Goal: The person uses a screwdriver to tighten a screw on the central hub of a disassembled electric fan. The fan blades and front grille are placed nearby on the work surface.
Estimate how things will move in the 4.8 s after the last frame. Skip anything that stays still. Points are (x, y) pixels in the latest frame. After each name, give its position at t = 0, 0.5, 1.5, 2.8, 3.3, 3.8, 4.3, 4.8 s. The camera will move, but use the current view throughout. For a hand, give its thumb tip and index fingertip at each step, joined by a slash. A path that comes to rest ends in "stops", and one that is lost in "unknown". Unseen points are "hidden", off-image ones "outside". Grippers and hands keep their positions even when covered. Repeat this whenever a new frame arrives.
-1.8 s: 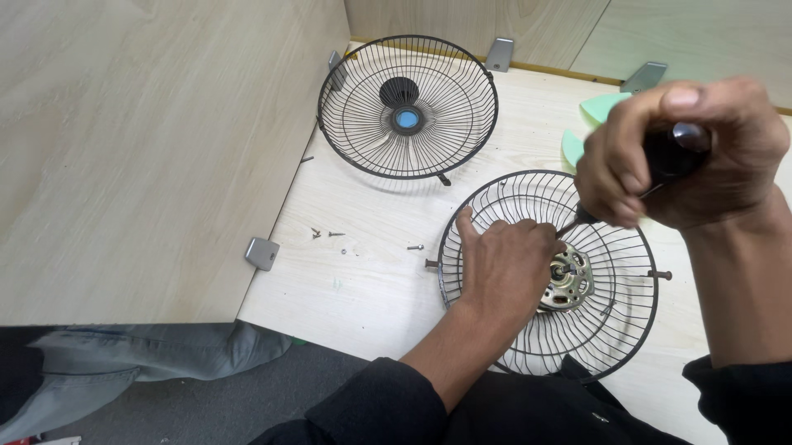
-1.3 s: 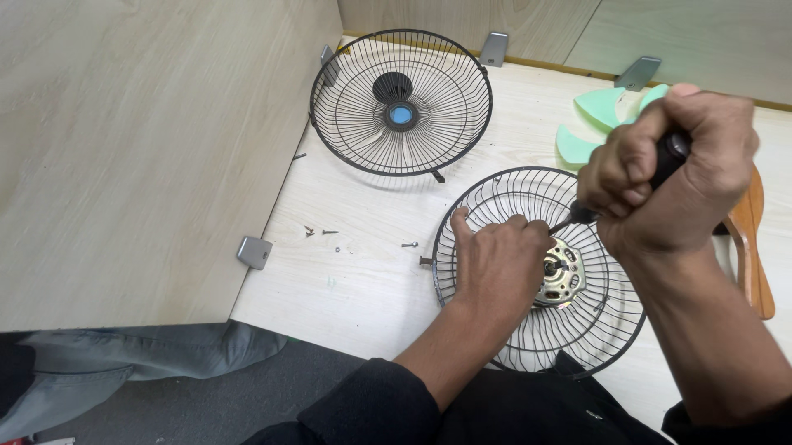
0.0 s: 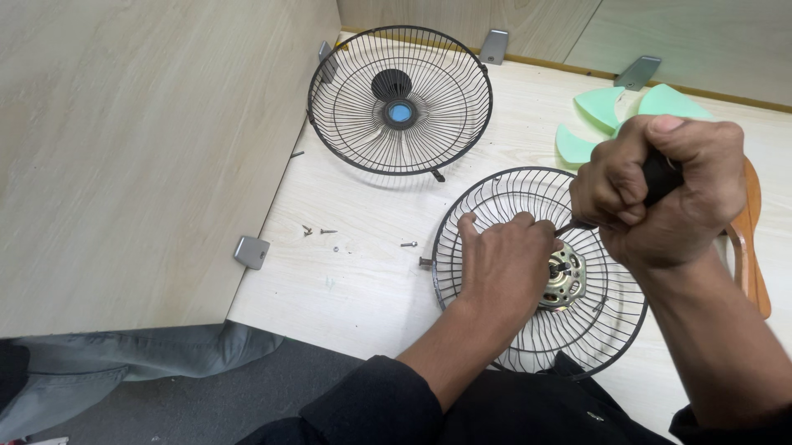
black-handled screwdriver: (625, 195) (620, 201) (630, 186) (639, 212) (619, 225) (623, 225) stops
left hand: (545, 251)/(544, 250) (554, 248)/(542, 250) (550, 254)/(541, 249) (555, 259)/(551, 223) (567, 257)/(565, 239) (565, 254)/(564, 240) (550, 273)/(552, 219) (364, 50)/outside
right hand: (683, 112)/(641, 188) (655, 136)/(625, 208) (702, 97)/(627, 176) (720, 128)/(651, 208) (667, 165)/(602, 161) (697, 155)/outside (690, 156)/(598, 175) (700, 152)/(603, 180)

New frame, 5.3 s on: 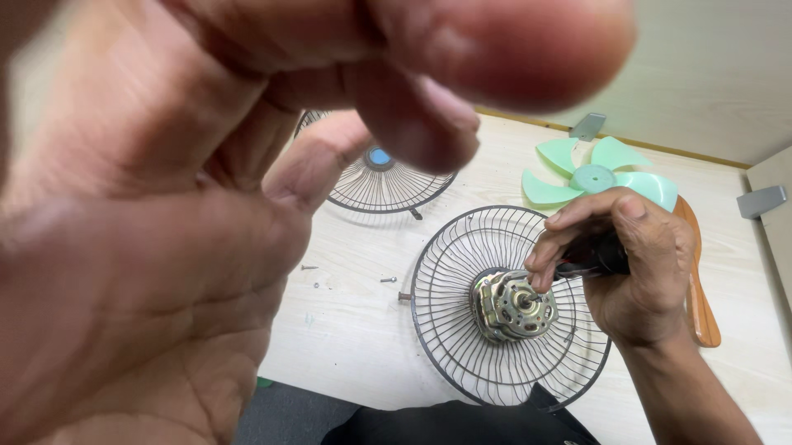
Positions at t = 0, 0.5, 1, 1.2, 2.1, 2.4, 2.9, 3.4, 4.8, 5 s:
left hand: (173, 124)/outside (414, 155)/(398, 27) (360, 156)/(318, 12) (320, 196)/(288, 24) (544, 338)/(529, 275) (522, 290)/(519, 281) (523, 289)/(520, 281) (533, 279)/(533, 272) (518, 284)/(534, 269) (518, 278)/(534, 267)
right hand: (635, 201)/(564, 230) (634, 205)/(564, 238) (638, 197)/(566, 229) (635, 198)/(564, 229) (668, 202)/(623, 266) (663, 215)/(606, 262) (605, 226)/(613, 285) (627, 214)/(587, 266) (602, 202)/(617, 272) (634, 185)/(629, 258)

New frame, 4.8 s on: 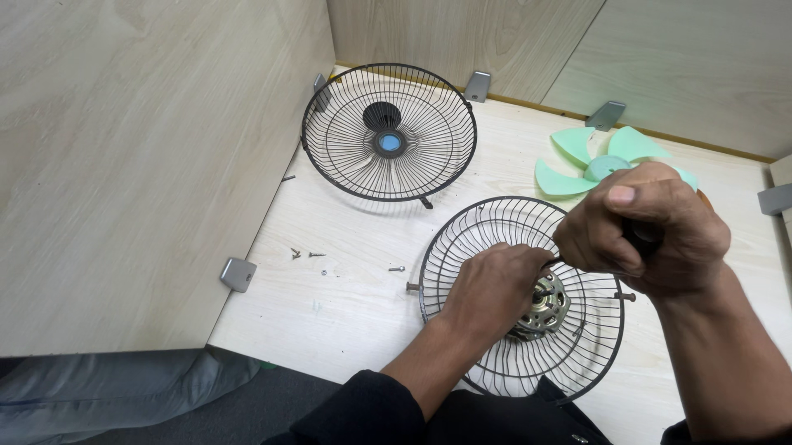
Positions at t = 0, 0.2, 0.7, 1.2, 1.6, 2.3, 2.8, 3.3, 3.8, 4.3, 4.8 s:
black-handled screwdriver: (604, 244) (609, 238) (611, 227) (624, 238) (618, 243) (629, 258) (637, 243) (616, 227) (609, 240) (613, 226) (615, 242)
right hand: (628, 183)/(639, 257) (662, 167)/(652, 244) (694, 145)/(617, 188) (701, 158)/(658, 239) (697, 174)/(646, 239) (707, 199)/(651, 267) (708, 181)/(660, 233) (653, 170)/(650, 219) (680, 183)/(626, 227) (642, 152)/(659, 226) (686, 170)/(644, 232)

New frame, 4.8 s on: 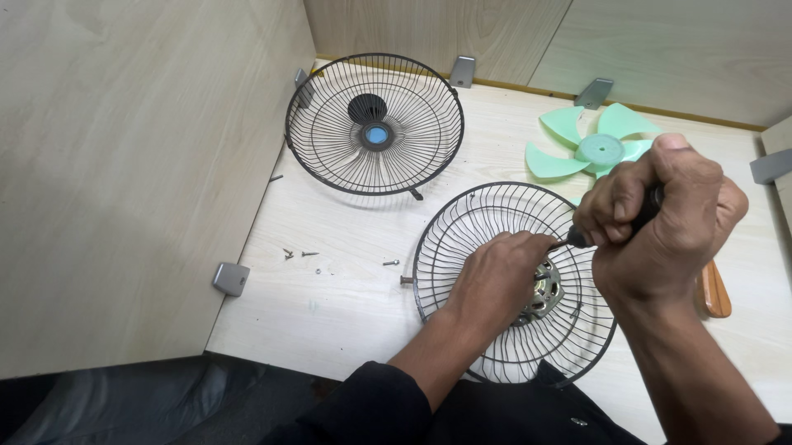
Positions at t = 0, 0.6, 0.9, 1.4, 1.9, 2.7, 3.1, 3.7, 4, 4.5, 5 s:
black-handled screwdriver: (609, 224) (609, 215) (600, 227) (604, 218) (611, 220) (598, 218) (658, 211) (682, 213) (684, 214) (688, 228) (675, 232)
left hand: (522, 261)/(551, 236) (525, 260)/(549, 241) (526, 264)/(550, 247) (525, 267)/(541, 260) (518, 267)/(544, 250) (517, 259)/(541, 240) (529, 263)/(527, 253) (520, 255)/(524, 253) (528, 260)/(530, 251) (533, 272)/(520, 249) (529, 271)/(511, 246)
right hand: (676, 146)/(638, 212) (646, 135)/(648, 215) (651, 150)/(620, 222) (615, 149)/(645, 222) (666, 127)/(636, 202) (652, 131)/(614, 198) (774, 125)/(718, 206) outside/(748, 219) outside/(755, 216) (775, 190)/(755, 242) (745, 200)/(731, 245)

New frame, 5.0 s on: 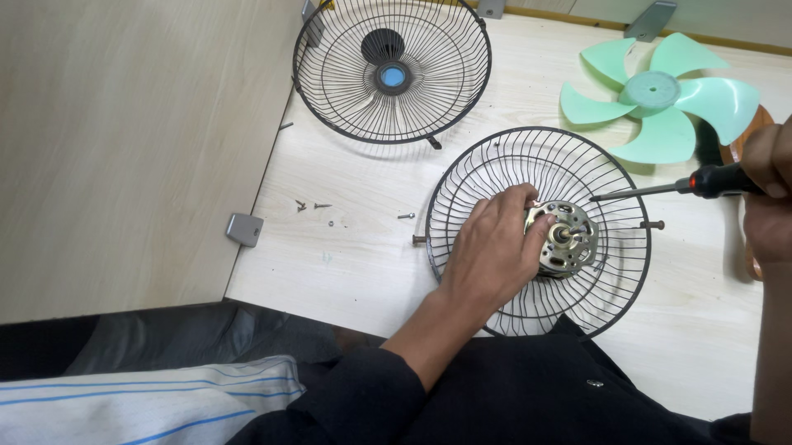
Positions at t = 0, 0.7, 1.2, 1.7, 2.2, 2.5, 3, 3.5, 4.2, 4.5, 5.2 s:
black-handled screwdriver: (725, 180) (674, 174) (669, 167) (654, 160) (659, 156) (674, 157) (659, 154) (674, 144) (656, 154) (667, 164) (677, 155)
left hand: (548, 224)/(530, 197) (565, 282)/(534, 206) (581, 243)/(543, 179) (571, 205)/(572, 196) (569, 202)/(574, 194) (564, 241)/(548, 172) (561, 285)/(542, 194) (586, 228)/(570, 175) (572, 196)/(577, 187) (582, 204)/(582, 190) (602, 212)/(558, 202)
right hand: outside (754, 112)/(759, 182) outside/(754, 160) (766, 36)/(724, 156) outside/(720, 159) outside/(729, 163) outside/(695, 170) outside/(710, 156) (766, 54)/(711, 160) outside/(710, 173) (773, 62)/(722, 132)

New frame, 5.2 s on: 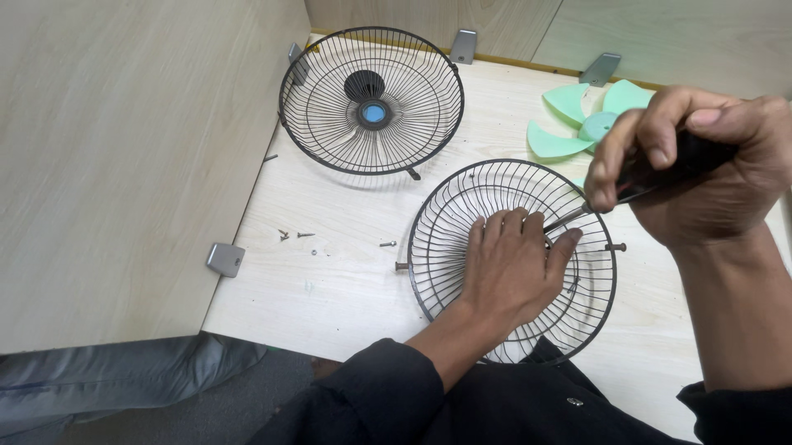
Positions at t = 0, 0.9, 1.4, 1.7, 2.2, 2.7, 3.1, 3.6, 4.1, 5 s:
black-handled screwdriver: (635, 185) (624, 187) (632, 182) (635, 190) (624, 191) (644, 186) (643, 189) (636, 185) (628, 194) (630, 200)
left hand: (575, 236)/(535, 228) (557, 237)/(544, 234) (559, 241)/(545, 235) (562, 241)/(547, 224) (560, 240)/(545, 238) (558, 243)/(548, 231) (562, 241)/(553, 234) (560, 241)/(552, 232) (563, 240)/(553, 231) (560, 243)/(557, 219)
right hand: (704, 110)/(670, 166) (702, 112)/(642, 163) (680, 107)/(684, 173) (731, 116)/(662, 175) (637, 140)/(606, 169) (738, 108)/(689, 173) (729, 107)/(664, 159) (691, 106)/(687, 182) (705, 108)/(636, 180) (723, 120)/(662, 193)

